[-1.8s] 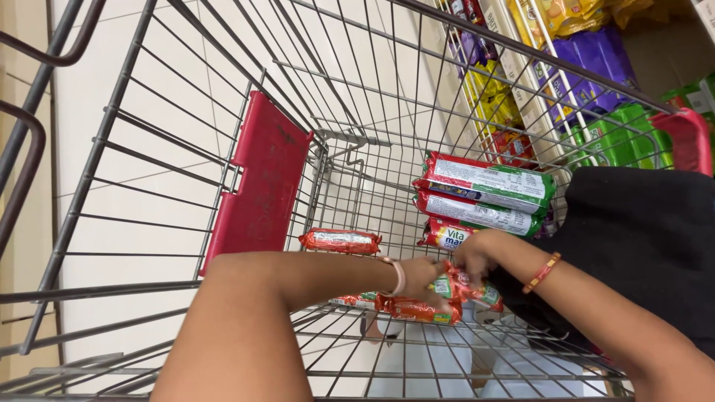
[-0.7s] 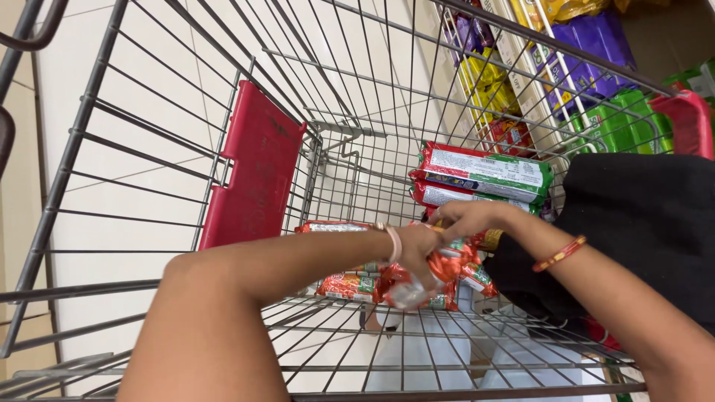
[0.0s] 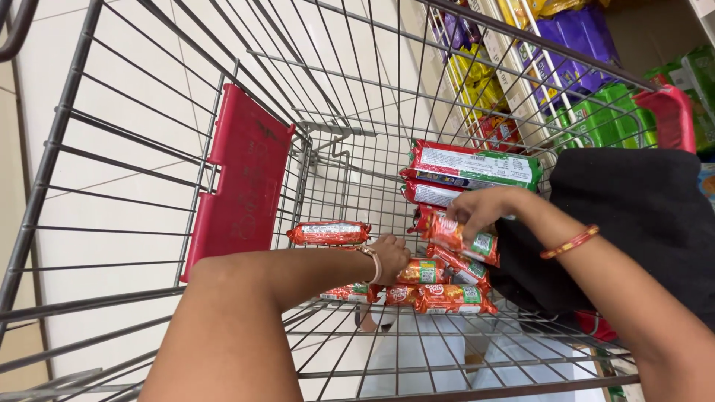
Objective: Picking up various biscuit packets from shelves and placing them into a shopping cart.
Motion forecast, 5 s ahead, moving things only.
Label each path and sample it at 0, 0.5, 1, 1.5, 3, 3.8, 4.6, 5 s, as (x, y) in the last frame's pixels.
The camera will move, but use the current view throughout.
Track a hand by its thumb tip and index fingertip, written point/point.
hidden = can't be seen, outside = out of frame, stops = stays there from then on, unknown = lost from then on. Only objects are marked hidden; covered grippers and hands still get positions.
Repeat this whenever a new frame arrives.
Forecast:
orange biscuit packet: (328, 232) (328, 232) (328, 232) (328, 232) (348, 236) (367, 237) (354, 214) (354, 214)
orange biscuit packet: (344, 293) (344, 293) (344, 293) (344, 293) (344, 293) (344, 293) (351, 255) (364, 250)
orange biscuit packet: (416, 271) (449, 266) (489, 271) stops
orange biscuit packet: (460, 238) (468, 224) (472, 243) stops
orange biscuit packet: (398, 295) (398, 295) (415, 286) (416, 273) (348, 284) (348, 284) (364, 286) (372, 282)
left hand: (395, 280)/(401, 256) (427, 269)/(436, 243) (414, 288)/(402, 267) (435, 296)/(431, 264) (336, 255)/(344, 228) (347, 251)/(356, 226) (346, 289)/(384, 243) (345, 295)/(402, 258)
right hand: (471, 249)/(454, 235) (474, 229)/(478, 210) (479, 256)/(463, 239) (481, 253)/(469, 240) (449, 227)/(450, 229) (430, 230)/(429, 227) (436, 234)/(434, 228) (449, 207)/(447, 202)

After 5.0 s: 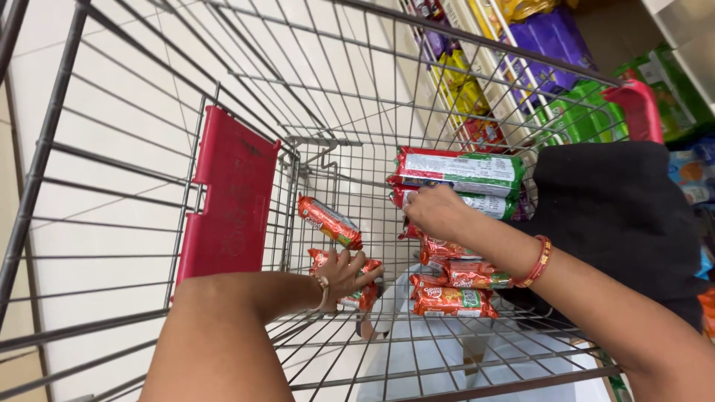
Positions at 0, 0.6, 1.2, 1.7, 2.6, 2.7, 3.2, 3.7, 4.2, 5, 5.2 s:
orange biscuit packet: (330, 222) (330, 222) (330, 222) (330, 222) (330, 222) (330, 222) (330, 222) (330, 222) (331, 194) (351, 269) (391, 259)
orange biscuit packet: (341, 264) (502, 274) hidden hidden hidden hidden hidden hidden hidden hidden hidden
orange biscuit packet: (355, 295) (504, 303) hidden hidden hidden hidden hidden hidden hidden hidden hidden
orange biscuit packet: hidden hidden hidden outside outside hidden (545, 245) (346, 289) (365, 292) stops
left hand: (328, 308)/(382, 270) (481, 326)/(498, 247) (553, 298)/(562, 264) outside unknown
right hand: (422, 218)/(420, 214) (521, 293)/(501, 252) (550, 266)/(552, 227) outside unknown

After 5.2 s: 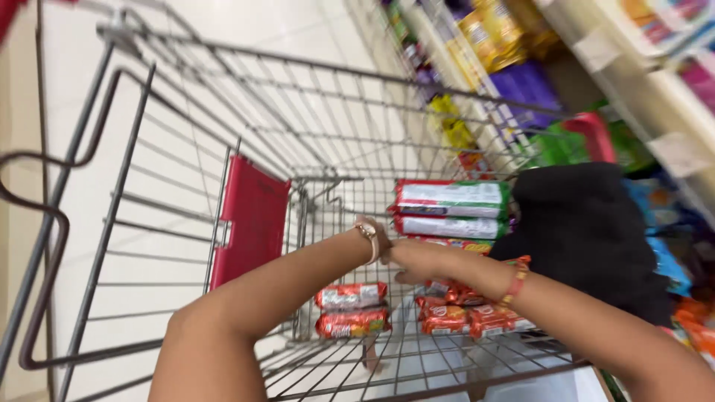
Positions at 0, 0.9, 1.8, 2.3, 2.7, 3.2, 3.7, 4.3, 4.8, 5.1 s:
orange biscuit packet: hidden outside outside (512, 255) (388, 292) (371, 305) hidden hidden hidden hidden
left hand: (376, 271)/(381, 259) outside unknown
right hand: (400, 282)/(383, 263) outside outside (540, 297)/(542, 250) (420, 310)/(403, 289) (413, 309)/(386, 293) (522, 288)/(512, 260) outside outside outside

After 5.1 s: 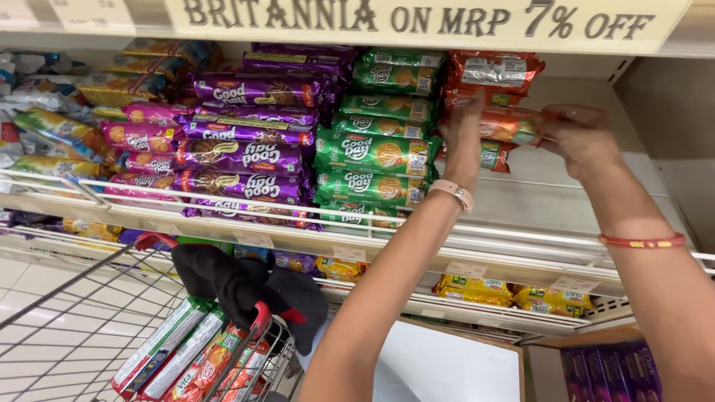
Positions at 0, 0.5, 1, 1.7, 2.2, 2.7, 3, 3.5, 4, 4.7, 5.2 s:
orange biscuit packet: (500, 125) (533, 160) (281, 261) (225, 350) (243, 339) hidden hidden hidden hidden hidden hidden
orange biscuit packet: (489, 157) hidden hidden hidden hidden hidden hidden (470, 126) (466, 137) (410, 206) (210, 318)
left hand: (482, 95)/(472, 95) (535, 151)/(515, 132) (243, 323)/(223, 260) (211, 373)/(236, 378) (207, 349)/(241, 341) (189, 322)/(207, 316) (210, 299)/(229, 265) (493, 155)/(479, 129) (476, 182)/(482, 157) (340, 220)/(342, 185) (193, 353)/(180, 322)
right hand: (540, 120)/(541, 113) (546, 159)/(537, 135) (338, 261)/(314, 217) (232, 349)/(213, 348) (246, 333)/(234, 332) (181, 341)/(167, 332) (224, 284)/(207, 264) (481, 131)/(482, 113) (493, 154)/(492, 136) (415, 231)/(396, 182) (213, 315)/(185, 307)

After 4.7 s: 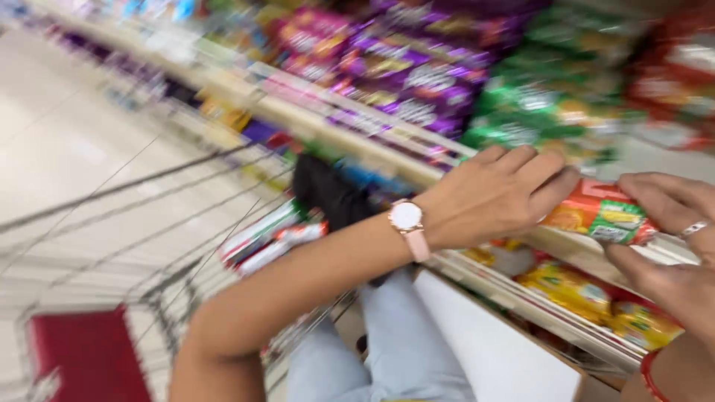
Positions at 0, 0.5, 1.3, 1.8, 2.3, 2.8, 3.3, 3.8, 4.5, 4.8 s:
orange biscuit packet: (598, 212) (305, 247) hidden hidden hidden hidden hidden hidden hidden hidden
orange biscuit packet: outside outside outside outside outside outside outside outside (292, 244) (310, 255)
left hand: (539, 203)/(565, 168) (308, 271)/(301, 241) (325, 256)/(330, 236) (653, 238)/(678, 196) (683, 74)/(652, 41) (667, 79)/(648, 36) (714, 65)/(711, 19) (672, 98)/(688, 22) (306, 261)/(296, 235) (316, 276)/(301, 241)
right hand: (610, 241)/(625, 183) (331, 245)/(308, 229) (337, 240)/(329, 229) (681, 161)/(678, 155) (692, 95)/outside outside outside outside (330, 247)/(307, 232) (337, 247)/(318, 243)

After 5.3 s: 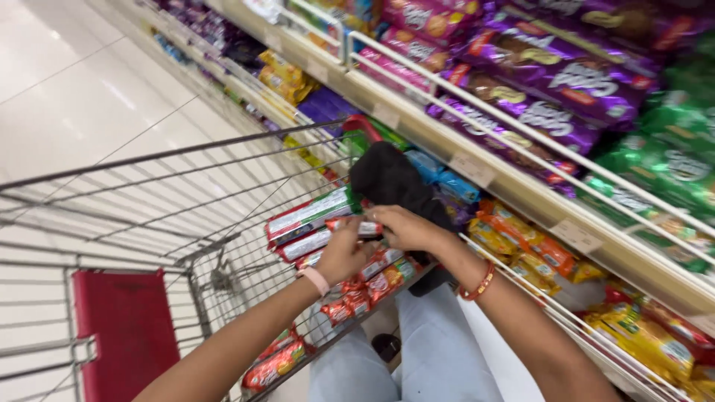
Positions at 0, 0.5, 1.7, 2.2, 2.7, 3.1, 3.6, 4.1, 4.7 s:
black cloth: (397, 188) (397, 188) (397, 188) (397, 188) (397, 188) (397, 188) (369, 188) (460, 247) outside
orange biscuit packet: hidden outside outside outside (355, 216) (345, 240) (329, 242) hidden hidden
left hand: (380, 253)/(370, 225) outside outside outside (353, 223)/(348, 205) (351, 247)/(340, 235) (373, 259)/(356, 227) (468, 290)/(455, 215) outside
right hand: (391, 240)/(371, 226) outside outside outside (375, 194)/(390, 198) (368, 232)/(369, 226) (392, 189)/(398, 183) (524, 263)/(519, 259) outside

